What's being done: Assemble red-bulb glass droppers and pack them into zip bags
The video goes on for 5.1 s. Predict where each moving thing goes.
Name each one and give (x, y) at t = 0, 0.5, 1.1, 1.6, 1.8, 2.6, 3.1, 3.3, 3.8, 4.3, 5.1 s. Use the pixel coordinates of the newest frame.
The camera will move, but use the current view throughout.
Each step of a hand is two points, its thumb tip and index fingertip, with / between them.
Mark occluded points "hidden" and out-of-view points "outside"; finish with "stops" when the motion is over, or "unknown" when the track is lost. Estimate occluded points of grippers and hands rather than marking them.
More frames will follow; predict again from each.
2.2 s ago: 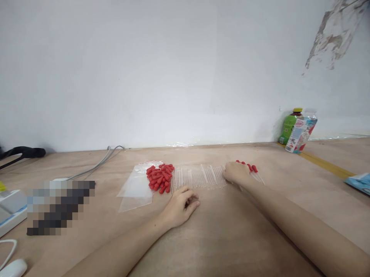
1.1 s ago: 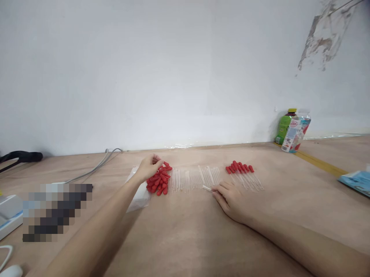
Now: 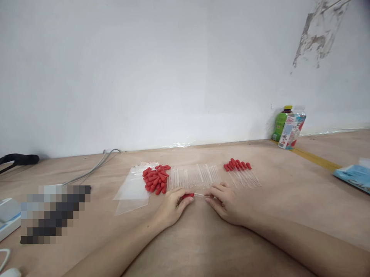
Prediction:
red rubber bulb: (188, 196) (192, 201) (191, 205) (195, 197) (215, 167) hidden hidden hidden hidden hidden hidden
clear glass dropper tube: (201, 195) (201, 200) (200, 203) (205, 199) (222, 172) hidden hidden hidden hidden hidden hidden
red rubber bulb: hidden hidden hidden hidden hidden hidden hidden hidden (154, 159) (189, 201) (192, 203)
clear glass dropper tube: hidden hidden hidden hidden hidden hidden (213, 167) (215, 172) (217, 185) (208, 190) (203, 203)
left hand: (192, 197)/(195, 199) (195, 202)/(198, 205) (197, 206)/(200, 207) (193, 201)/(195, 189) (191, 201)/(194, 194) (192, 202)/(194, 203) (160, 163)/(157, 164) (159, 165)/(154, 168) (155, 158)/(153, 164) (192, 203)/(195, 201) (195, 204)/(197, 205)
right hand: (209, 199)/(207, 200) (209, 200)/(205, 203) (205, 202)/(206, 209) (210, 196)/(211, 204) (224, 174)/(228, 183) (217, 172)/(220, 173) (217, 169)/(219, 174) (219, 173)/(222, 178) (221, 184)/(224, 187) (216, 193)/(211, 192) (211, 203)/(204, 205)

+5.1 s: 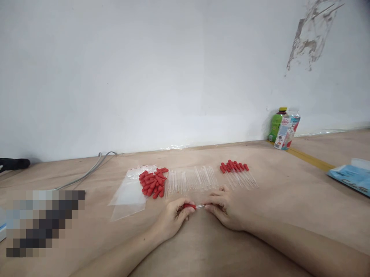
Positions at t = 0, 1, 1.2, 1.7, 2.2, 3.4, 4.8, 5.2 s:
red rubber bulb: (190, 206) (191, 211) (190, 206) (227, 160) hidden hidden hidden hidden
clear glass dropper tube: (201, 206) (200, 210) (199, 205) (234, 166) hidden hidden hidden hidden
clear glass dropper tube: hidden hidden hidden hidden hidden (208, 186) (198, 205) (198, 207)
left hand: (192, 207)/(195, 209) (195, 211)/(197, 212) (193, 208)/(195, 205) (188, 205)/(191, 204) (188, 205)/(191, 205) (155, 158)/(153, 157) (191, 207)/(193, 210) (193, 211)/(194, 212)
right hand: (209, 206)/(202, 208) (204, 209)/(205, 216) (206, 206)/(202, 211) (231, 167)/(235, 173) (218, 171)/(221, 177) (214, 192)/(211, 190) (208, 204)/(205, 208) (205, 206)/(206, 212)

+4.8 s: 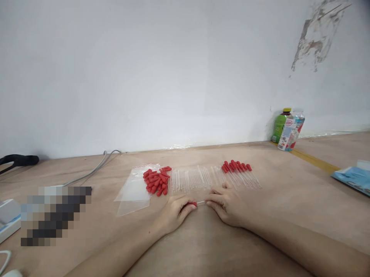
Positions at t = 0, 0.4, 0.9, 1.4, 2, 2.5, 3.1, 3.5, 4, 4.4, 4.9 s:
red rubber bulb: (193, 203) (191, 206) (194, 204) (245, 160) (240, 166) hidden hidden hidden hidden hidden hidden
clear glass dropper tube: (202, 202) (201, 205) (203, 203) (252, 164) hidden hidden hidden hidden hidden hidden hidden
red rubber bulb: (166, 168) (166, 168) (166, 168) (166, 168) (166, 168) (165, 164) (165, 157) (188, 192) (190, 194) (193, 203) (191, 205)
clear glass dropper tube: hidden hidden hidden hidden hidden hidden (217, 177) (203, 191) (200, 194) (202, 202) (202, 204)
left hand: (195, 205)/(197, 208) (196, 208)/(197, 210) (195, 207)/(195, 199) (191, 205)/(192, 202) (189, 199)/(189, 200) (168, 163)/(168, 162) (169, 159)/(170, 154) (190, 193)/(186, 192) (194, 198)/(191, 194) (195, 203)/(196, 206) (196, 207)/(196, 209)
right hand: (211, 202)/(208, 206) (208, 204)/(209, 210) (208, 200)/(209, 206) (252, 165)/(254, 170) (236, 167)/(239, 173) (225, 172)/(226, 175) (218, 175)/(221, 179) (212, 195)/(207, 195) (209, 200)/(205, 200) (210, 201)/(208, 206) (208, 202)/(211, 209)

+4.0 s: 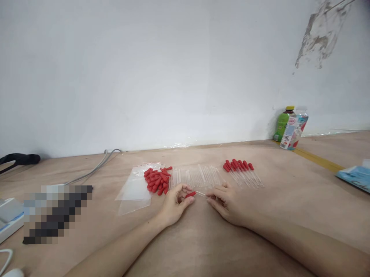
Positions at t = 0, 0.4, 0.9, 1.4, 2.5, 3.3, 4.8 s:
red rubber bulb: (191, 194) (194, 203) (192, 205) (193, 206) (228, 163) hidden hidden
clear glass dropper tube: (201, 194) (203, 202) (203, 204) (203, 205) hidden hidden hidden
red rubber bulb: hidden hidden hidden hidden hidden (172, 156) (194, 200)
clear glass dropper tube: hidden hidden hidden hidden hidden (218, 172) (203, 199)
left hand: (195, 198)/(192, 193) (196, 203)/(198, 206) (198, 207)/(197, 209) (197, 207)/(199, 205) (180, 179)/(181, 181) (174, 160)/(175, 157) (198, 200)/(199, 203)
right hand: (211, 199)/(206, 200) (211, 201)/(209, 205) (209, 202)/(212, 209) (209, 206)/(212, 213) (229, 169)/(234, 177) (218, 172)/(219, 173) (213, 197)/(209, 201)

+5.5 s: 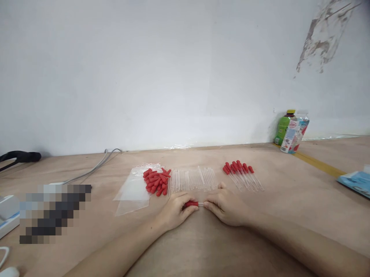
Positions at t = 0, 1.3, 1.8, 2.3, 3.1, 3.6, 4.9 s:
red rubber bulb: (192, 204) (227, 165) hidden hidden hidden hidden hidden
red rubber bulb: hidden hidden hidden (173, 162) (188, 199) (191, 205) (202, 189)
clear glass dropper tube: hidden hidden (214, 171) (207, 186) (200, 199) (201, 203) (212, 192)
left hand: (197, 206)/(199, 205) (194, 203)/(195, 203) (166, 163)/(165, 162) (175, 166)/(174, 163) (192, 201)/(192, 202) (193, 206)/(195, 209) (193, 206)/(193, 196)
right hand: (208, 204)/(209, 213) (225, 174)/(228, 180) (218, 177)/(219, 179) (218, 190)/(212, 188) (212, 203)/(211, 207) (213, 201)/(208, 205) (218, 190)/(218, 194)

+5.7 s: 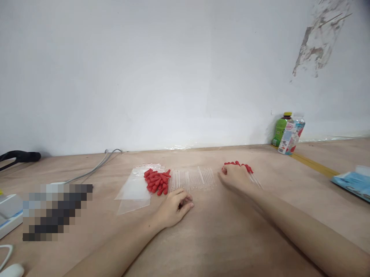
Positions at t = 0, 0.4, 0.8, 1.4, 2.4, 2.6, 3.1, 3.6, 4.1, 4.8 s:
red rubber bulb: hidden hidden (167, 171) (190, 191) (188, 193) (188, 194) (189, 198) (190, 203) (189, 205) (215, 168)
clear glass dropper tube: hidden (211, 173) (213, 184) (201, 187) (199, 192) (199, 195) (199, 199) (202, 201) (199, 203) (225, 174)
left hand: (192, 203)/(193, 203) (186, 192)/(187, 192) (169, 171)/(166, 172) (186, 188)/(189, 191) (191, 195)/(191, 195) (191, 196)/(192, 197) (193, 200)/(195, 203) (194, 204)/(197, 207) (196, 207)/(197, 210) (193, 206)/(195, 190)
right hand: (222, 171)/(226, 176) (216, 175)/(217, 177) (223, 188)/(218, 184) (212, 191)/(210, 192) (208, 197)/(206, 199) (208, 200)/(206, 202) (209, 201)/(207, 204) (211, 199)/(207, 202) (206, 202)/(209, 211) (227, 176)/(233, 185)

